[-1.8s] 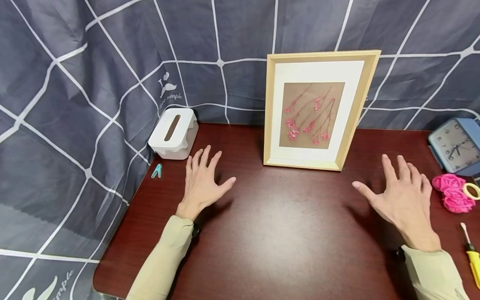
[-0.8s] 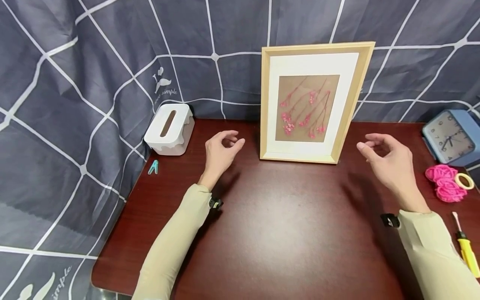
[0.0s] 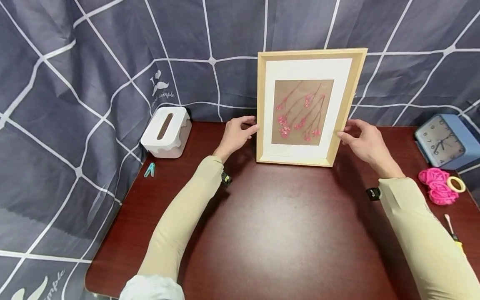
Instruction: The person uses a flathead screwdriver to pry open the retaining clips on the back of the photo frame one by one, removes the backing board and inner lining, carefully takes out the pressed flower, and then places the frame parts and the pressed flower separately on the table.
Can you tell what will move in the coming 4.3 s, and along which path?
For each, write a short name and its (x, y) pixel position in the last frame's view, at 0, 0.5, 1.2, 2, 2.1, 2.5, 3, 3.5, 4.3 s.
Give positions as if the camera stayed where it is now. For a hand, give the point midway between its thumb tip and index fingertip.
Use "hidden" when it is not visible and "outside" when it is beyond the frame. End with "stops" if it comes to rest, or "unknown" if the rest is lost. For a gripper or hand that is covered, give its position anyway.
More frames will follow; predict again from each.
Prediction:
wooden photo frame: (301, 112) (301, 112) (305, 123) (314, 160) (315, 172) (303, 191) (298, 200) (294, 201) (293, 200)
left hand: (260, 122) (262, 122) (261, 127) (259, 153) (260, 160) (255, 178) (253, 191) (255, 195) (256, 196)
right hand: (344, 128) (341, 133) (344, 141) (350, 166) unknown

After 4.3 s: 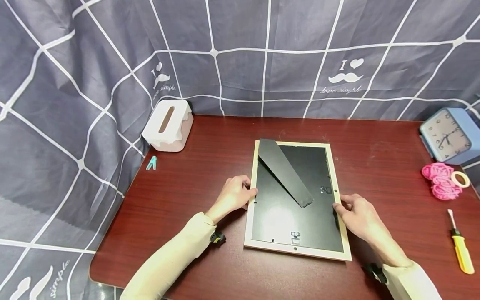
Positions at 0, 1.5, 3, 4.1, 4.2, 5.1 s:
yellow-handled screwdriver: (458, 238) (458, 238) hidden hidden (439, 223) (335, 197)
left hand: (258, 190) (256, 188) (256, 204) stops

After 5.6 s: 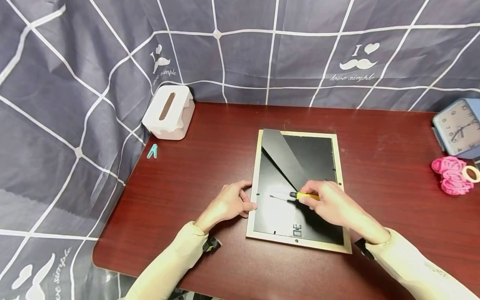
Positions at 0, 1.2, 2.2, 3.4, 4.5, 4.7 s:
yellow-handled screwdriver: (299, 196) (284, 197) stops
right hand: (302, 200) (287, 200) stops

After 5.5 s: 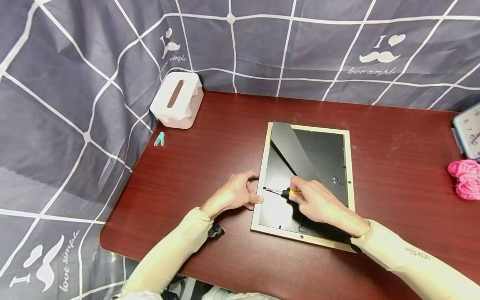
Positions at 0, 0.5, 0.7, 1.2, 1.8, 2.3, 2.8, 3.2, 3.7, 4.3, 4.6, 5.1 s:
yellow-handled screwdriver: (290, 194) (290, 193) (289, 193) (289, 193) (288, 193) (288, 193) (298, 187) (314, 186) (312, 186) (307, 183) (301, 187) (291, 187)
left hand: (264, 189) (264, 189) (264, 189) (264, 188) (264, 189) (264, 190) (262, 180) (270, 146) (272, 144) (269, 142) (269, 141) (264, 149)
right hand: (294, 197) (293, 196) (294, 197) (293, 196) (291, 195) (292, 196) (301, 192) (317, 192) (316, 190) (310, 188) (304, 191) (294, 190)

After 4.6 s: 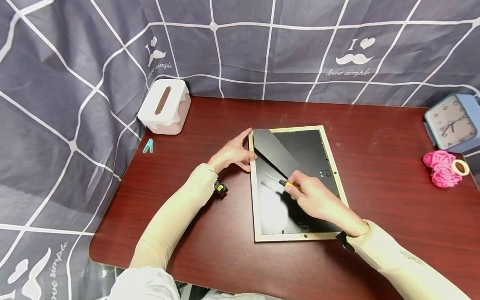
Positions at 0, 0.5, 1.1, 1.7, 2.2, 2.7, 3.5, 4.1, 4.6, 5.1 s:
wooden photo frame: (295, 178) (299, 178) (308, 180) stops
yellow-handled screwdriver: (287, 185) (279, 186) (281, 192) (281, 193) stops
left hand: (256, 143) (252, 151) (248, 150) (244, 165) (242, 170) stops
right hand: (290, 188) (282, 189) (284, 193) (286, 194) (279, 196) stops

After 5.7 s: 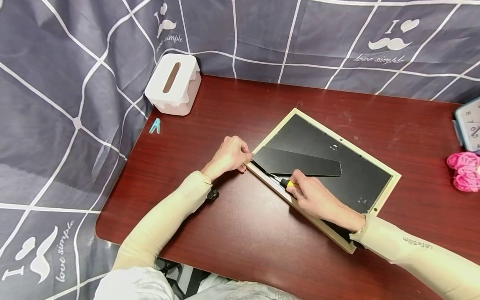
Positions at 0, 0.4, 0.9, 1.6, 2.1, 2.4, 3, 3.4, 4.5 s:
yellow-handled screwdriver: (289, 184) (289, 184) (288, 184) (288, 185) (288, 184) (287, 184) (288, 185) (292, 185) (317, 172)
left hand: (254, 159) (254, 159) (255, 159) (254, 158) (255, 159) (254, 159) (255, 158) (255, 155) (261, 142)
right hand: (292, 188) (292, 188) (291, 189) (291, 190) (292, 189) (291, 188) (292, 190) (295, 188) (315, 176)

